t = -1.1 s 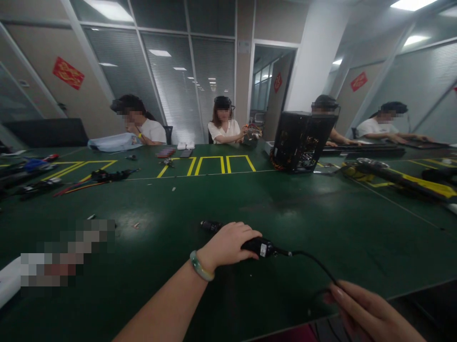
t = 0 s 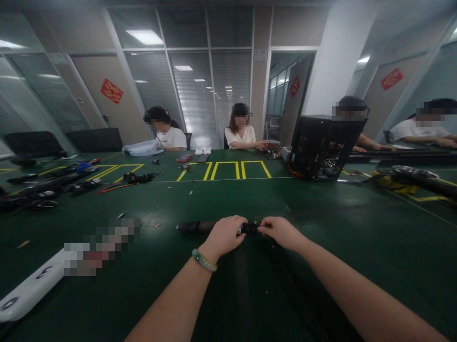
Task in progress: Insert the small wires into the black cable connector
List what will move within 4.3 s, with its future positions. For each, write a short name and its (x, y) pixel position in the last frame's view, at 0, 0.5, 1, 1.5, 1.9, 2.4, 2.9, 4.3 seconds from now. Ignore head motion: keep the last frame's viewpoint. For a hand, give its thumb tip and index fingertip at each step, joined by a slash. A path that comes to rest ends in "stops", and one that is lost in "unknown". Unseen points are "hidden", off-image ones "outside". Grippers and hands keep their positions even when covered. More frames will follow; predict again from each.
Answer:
black cable with connector: (283, 256) (275, 254) (272, 252) (270, 254) stops
left hand: (245, 234)/(248, 225) (247, 229)/(249, 224) (246, 232)/(250, 226) (244, 236)/(249, 230) stops
right hand: (260, 228)/(262, 233) (256, 226)/(257, 228) (258, 231)/(259, 233) (259, 235)/(258, 237) stops

